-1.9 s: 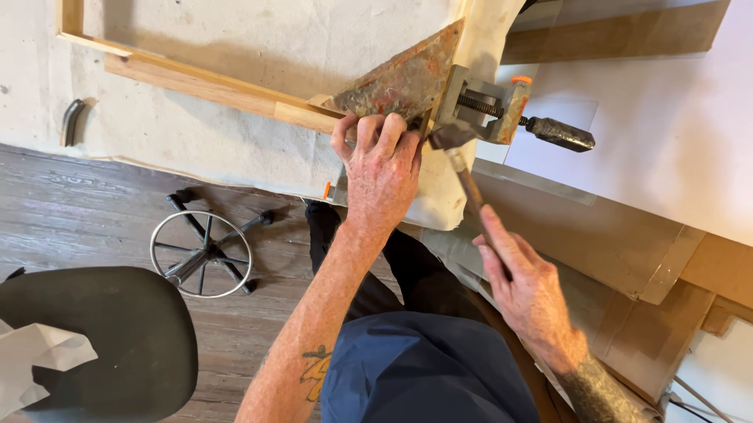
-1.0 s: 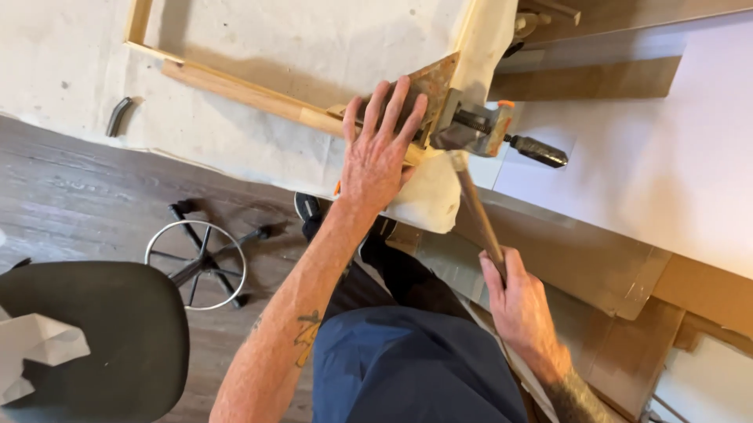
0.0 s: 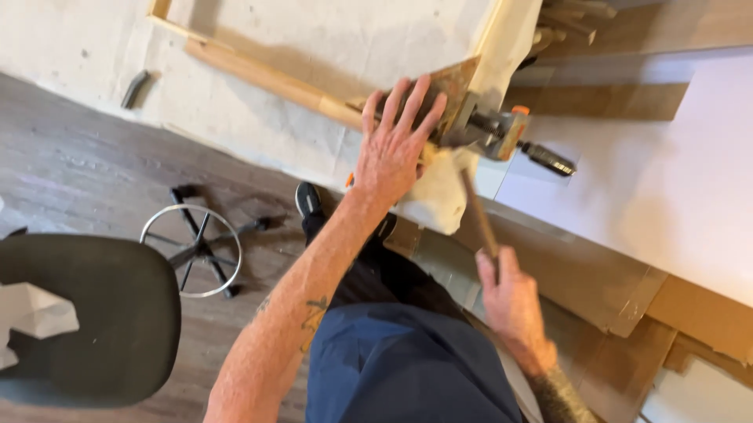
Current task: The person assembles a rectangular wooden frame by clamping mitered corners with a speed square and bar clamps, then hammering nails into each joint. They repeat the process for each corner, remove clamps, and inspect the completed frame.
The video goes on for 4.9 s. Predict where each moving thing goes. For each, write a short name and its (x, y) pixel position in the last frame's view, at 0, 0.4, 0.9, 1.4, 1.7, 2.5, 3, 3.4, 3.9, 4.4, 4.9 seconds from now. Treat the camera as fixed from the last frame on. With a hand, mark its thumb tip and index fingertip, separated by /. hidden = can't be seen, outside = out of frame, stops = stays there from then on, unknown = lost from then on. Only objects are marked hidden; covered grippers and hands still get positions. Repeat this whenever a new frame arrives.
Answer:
wooden-handled hammer: (473, 197) (497, 197) (569, 211) (510, 120) (459, 146) (476, 210) (541, 210) (397, 16) outside outside outside
metal screw clamp with black handle: (511, 137) (511, 137) (511, 137) (511, 137) (511, 137) (511, 137) (511, 137) (511, 137) (511, 137) (511, 137) (500, 153)
metal screw clamp with black handle: (354, 182) (354, 182) (354, 182) (354, 182) (354, 182) (354, 182) (354, 182) (354, 182) (354, 182) (367, 202) (371, 207)
left hand: (419, 173)/(439, 103) (422, 174)/(437, 101) (391, 158)/(442, 128) (424, 168)/(432, 159) (423, 163)/(429, 147) (415, 178)/(427, 100) (415, 176)/(433, 140) (413, 198)/(409, 196) (218, 269)/(222, 257) (366, 253)/(351, 238) (379, 248)/(365, 263)
right hand: (484, 268)/(491, 267) (496, 267)/(493, 267) (532, 283)/(522, 282) (509, 216)/(495, 206) (462, 224)/(458, 213) (483, 269)/(484, 272) (531, 283)/(517, 281) (432, 135)/(425, 113) (73, 54)/(105, 42) (532, 151)/(536, 138) (517, 169)/(536, 180)

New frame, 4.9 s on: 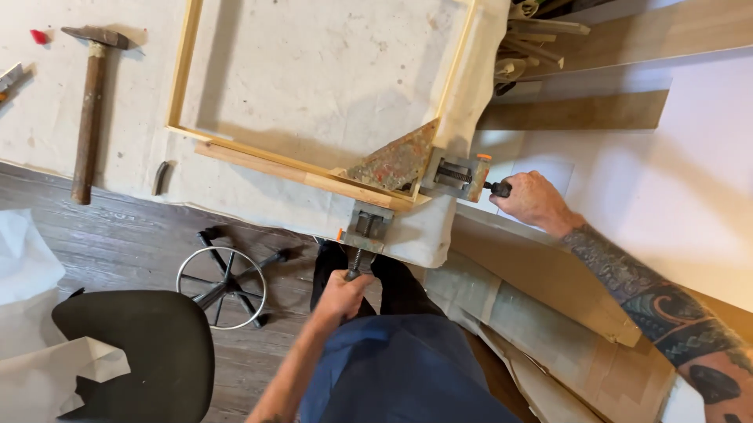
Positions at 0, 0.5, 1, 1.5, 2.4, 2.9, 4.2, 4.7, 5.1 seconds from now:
rectangular wooden frame: (324, 65) (324, 65) (324, 65) (324, 65) (324, 65) (324, 65) (315, 27) outside (330, 32)
paint-stained triangular square: (400, 161) (400, 161) (400, 161) (400, 161) (411, 152) (351, 89) (340, 99) stops
left hand: (375, 278)/(363, 293) (374, 293)/(350, 285) (352, 283)/(371, 293) (353, 291)/(363, 292) (414, 185)/(396, 126) (360, 120)/(329, 63) (92, 28)/(72, 29) unknown
right hand: (495, 194)/(514, 203) (540, 168)/(525, 210) (529, 208)/(534, 200) (533, 192)/(529, 192) (527, 193)/(526, 185) (509, 139)/(518, 124) unknown

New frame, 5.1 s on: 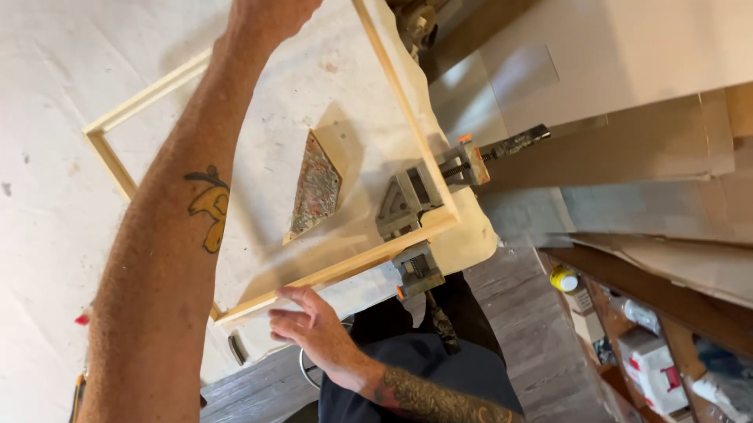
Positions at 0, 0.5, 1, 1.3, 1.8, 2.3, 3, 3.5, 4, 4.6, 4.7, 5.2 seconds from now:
rectangular wooden frame: (271, 159) (280, 168) (278, 164) (275, 159) (279, 172) stops
paint-stained triangular square: (315, 188) (315, 188) (315, 188) (315, 188) (389, 197) (394, 191) (398, 196) (397, 197) (396, 190) stops
loose wooden strip: (324, 283) (324, 283) (324, 283) (324, 283) (324, 283) (324, 283) (324, 283) (326, 277) (355, 267) (374, 256) stops
right hand: (274, 323)/(275, 298) (273, 302)/(265, 287) (278, 327)/(267, 331) (422, 247)/(418, 247) (397, 113)/(399, 101) (391, 124)/(389, 112) (393, 140)/(390, 112) (410, 207)/(392, 166) (504, 243)/(499, 231) (445, 359)/(453, 317) (444, 348)/(455, 314) (448, 332)/(440, 322)

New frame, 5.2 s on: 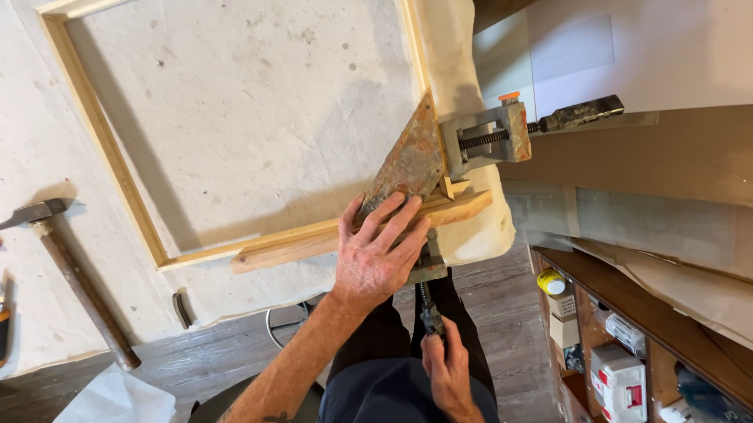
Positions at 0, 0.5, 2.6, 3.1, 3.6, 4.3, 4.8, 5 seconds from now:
left hand: (421, 229)/(427, 221) (421, 230)/(426, 221) (443, 220)/(441, 193) (444, 208)/(451, 178) (448, 223)/(449, 187) (447, 215)/(448, 184) (444, 217)/(448, 182) (444, 220)/(445, 188)
right hand: (434, 333)/(426, 319) (425, 339)/(437, 312) (503, 12)/outside unknown

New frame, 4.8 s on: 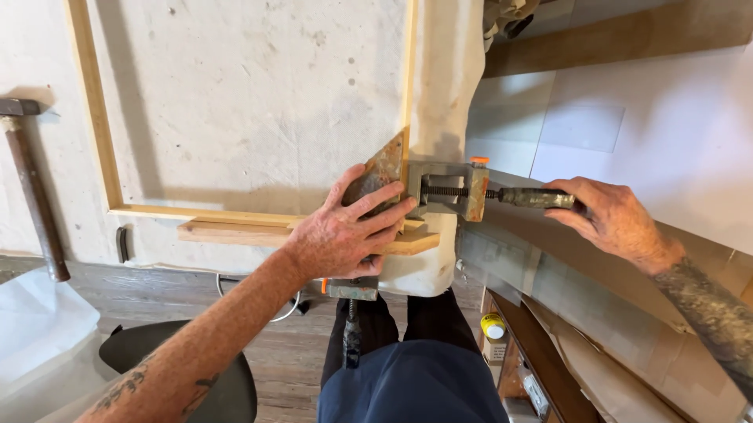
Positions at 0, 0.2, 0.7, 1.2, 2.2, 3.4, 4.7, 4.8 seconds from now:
rectangular wooden frame: (247, 92) (247, 92) (247, 92) (247, 92) (247, 92) (247, 92) (289, 69) (289, 69)
loose wooden strip: (306, 237) (306, 237) (306, 237) (306, 237) (306, 237) (319, 236) (284, 232) (282, 232)
left hand: (382, 248)/(397, 219) (380, 252)/(392, 223) (380, 249)/(392, 222) (381, 248)/(396, 221) (380, 249)/(390, 219) (307, 214)/(322, 185) (278, 218)/(291, 213) (278, 217)/(290, 212)
right hand: (554, 214)/(553, 191) (554, 178)/(570, 219) (543, 211)/(539, 181) (512, 212)/(522, 190) (474, 293)/(469, 293) (330, 264)/(419, 251) (339, 258)/(377, 247) (340, 259)/(376, 247)

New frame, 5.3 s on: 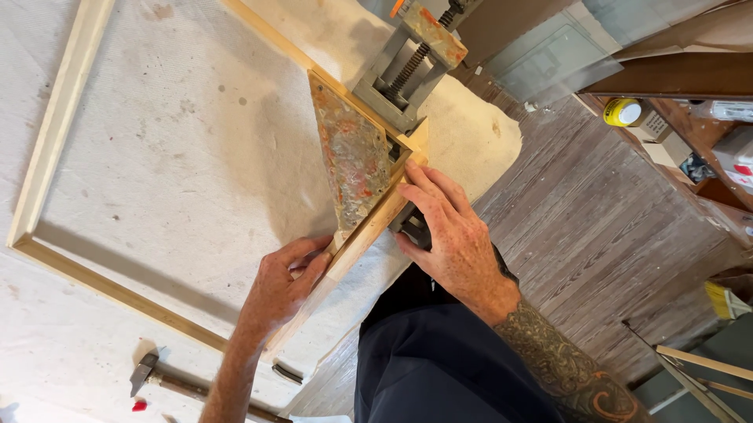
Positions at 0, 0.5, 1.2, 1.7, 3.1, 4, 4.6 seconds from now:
paint-stained triangular square: (352, 153) (352, 153) (349, 128) (370, 188) (341, 140) stops
loose wooden strip: (347, 256) (348, 255) (343, 257) (342, 255) (354, 240) (345, 238) (345, 240)
metal screw clamp with black handle: (415, 228) (415, 228) (415, 228) (415, 228) (415, 228) (435, 231) (433, 229)
left hand: (327, 254)/(334, 241) (327, 254)/(333, 242) (415, 195)/(422, 146) (437, 144)/(430, 141) (385, 227)/(401, 203) (390, 224)/(395, 202) (395, 223)/(396, 204)
right hand: (397, 228)/(399, 186) (397, 229)/(398, 186) (397, 229)/(406, 182) (403, 232)/(406, 179) (402, 234)/(405, 181) (484, 285)/(495, 255) (502, 264)/(489, 276)

